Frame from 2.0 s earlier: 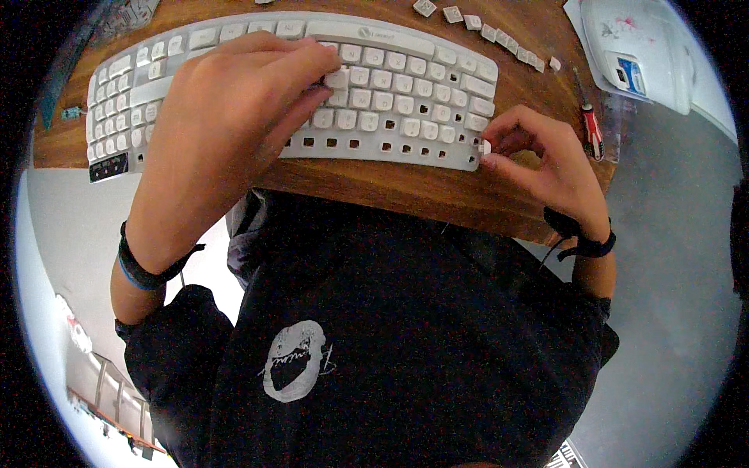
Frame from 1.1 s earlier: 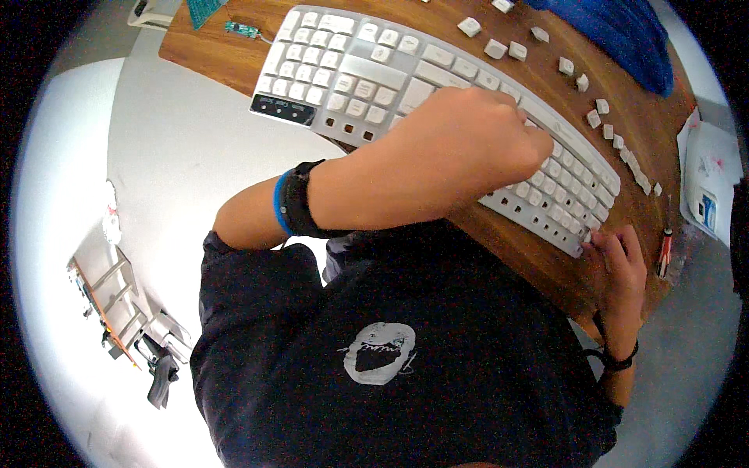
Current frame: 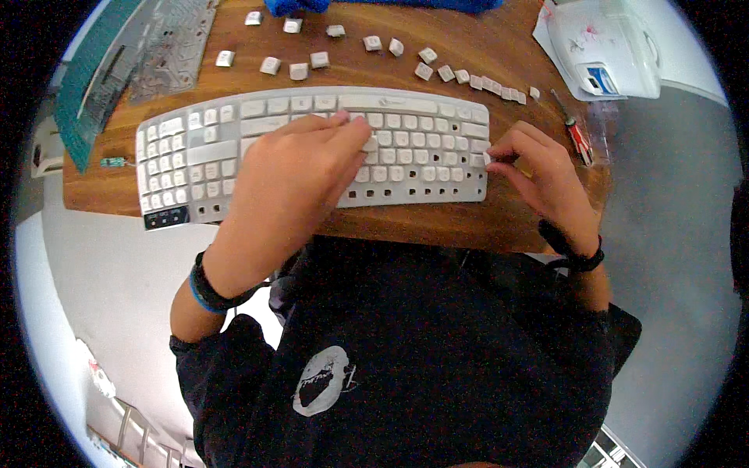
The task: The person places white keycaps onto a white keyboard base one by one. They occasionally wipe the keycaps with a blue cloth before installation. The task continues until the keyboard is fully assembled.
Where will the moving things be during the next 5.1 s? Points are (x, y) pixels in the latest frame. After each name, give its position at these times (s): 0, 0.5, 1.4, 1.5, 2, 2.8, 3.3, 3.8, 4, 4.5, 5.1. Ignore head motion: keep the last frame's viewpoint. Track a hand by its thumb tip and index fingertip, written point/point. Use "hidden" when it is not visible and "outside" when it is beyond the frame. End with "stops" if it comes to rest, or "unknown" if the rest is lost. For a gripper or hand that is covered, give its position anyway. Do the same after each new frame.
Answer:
white keycap: (370, 143) (361, 141) hidden hidden hidden (328, 180) (332, 192) (357, 152) (380, 118) hidden hidden
white keycap: (486, 159) (482, 174) (511, 171) (511, 172) hidden hidden hidden hidden hidden (497, 178) (497, 178)
left hand: (357, 159)/(368, 126) (347, 156)/(360, 124) (380, 156)/(380, 143) (379, 160)/(379, 146) (351, 213)/(357, 179) (243, 183)/(234, 148) (205, 209)/(199, 190) (203, 209)/(196, 189) (204, 209)/(194, 192) (207, 205)/(199, 190) (206, 202)/(199, 191)
right hand: (493, 168)/(498, 155) (483, 186)/(492, 175) (517, 177)/(518, 170) (519, 175)/(518, 167) (402, 200)/(384, 175) (338, 223)/(318, 157) (344, 241)/(330, 174) (357, 174)/(345, 130) (384, 134)/(365, 105) outside outside

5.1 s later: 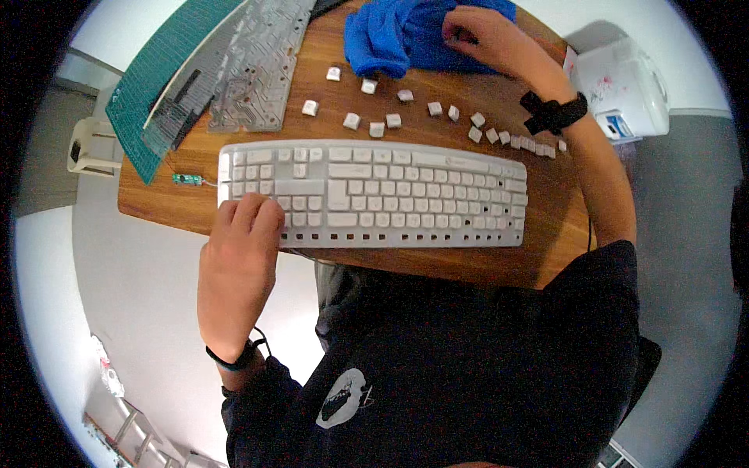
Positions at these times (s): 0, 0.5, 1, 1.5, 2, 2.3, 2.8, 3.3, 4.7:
white keycap: hidden hidden (477, 123) (479, 162) (500, 149) (511, 141) (510, 144) (508, 136) (508, 136)
white keycap: hidden hidden hidden hidden hidden hidden hidden (530, 152) (506, 181)
left hand: (274, 230)/(271, 220) (273, 229)/(271, 208) (266, 232)/(258, 210) (270, 228)/(257, 215) (266, 221)/(256, 215) (271, 218)/(264, 213) (264, 217)/(262, 208) (267, 217)/(262, 209) (345, 218)/(349, 200)
right hand: (451, 39)/(451, 32) (471, 52)/(461, 42) (491, 129)/(479, 110) (491, 172)/(484, 148) (501, 155)/(499, 139) (511, 147)/(505, 128) (513, 153)/(509, 131) (525, 157)/(519, 138) (511, 189)/(510, 174)

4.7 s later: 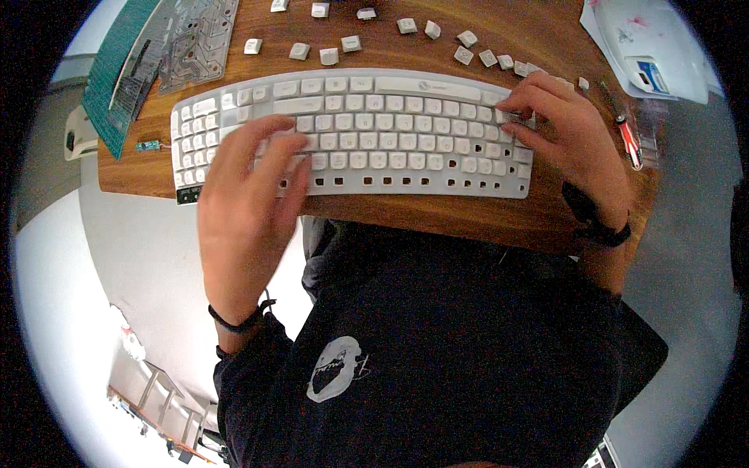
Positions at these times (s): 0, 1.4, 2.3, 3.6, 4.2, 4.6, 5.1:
white keycap: (504, 115) (510, 136) stops
white keycap: (584, 83) (584, 83) (584, 83) (565, 80) (558, 72) stops
white keycap: hidden hidden (563, 82) (563, 82) (563, 82) (545, 76) (548, 67)
left hand: (295, 163)/(294, 143) (355, 154)/(357, 126) (328, 46)/(358, 17) (306, 52)/(319, 33) (534, 81)/(550, 67) (530, 74)/(524, 61) (539, 64)/(527, 56)
right hand: (515, 126)/(513, 107) (570, 53)/(559, 50) (564, 75)/(562, 51) (570, 82)/(567, 69) (565, 85)/(566, 71) (567, 93)/(575, 78) (565, 90)/(568, 77)

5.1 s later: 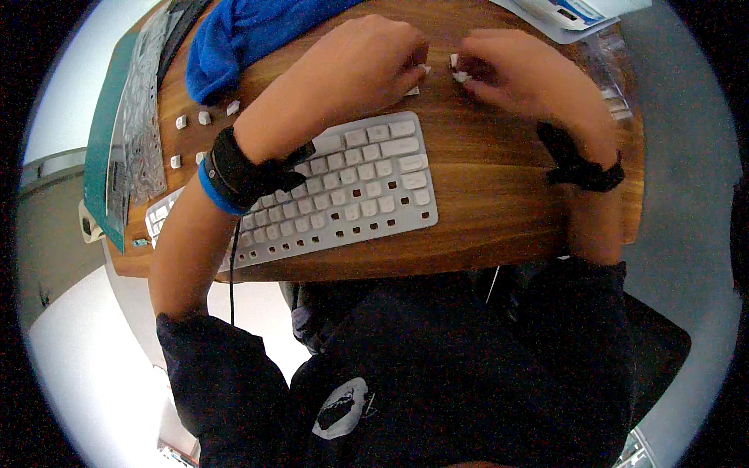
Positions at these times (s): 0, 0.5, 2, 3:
white keycap: (460, 76) (479, 98) (409, 98) (330, 38)
white keycap: (424, 70) (432, 74) (407, 99) (407, 99)
left hand: (419, 71)/(409, 68) (424, 79)/(411, 76) (260, 173)/(275, 123) (241, 63)/(236, 52)
right hand: (470, 82)/(469, 66) (491, 100)/(480, 91) (453, 95)/(441, 78) (382, 20)/(373, 7)

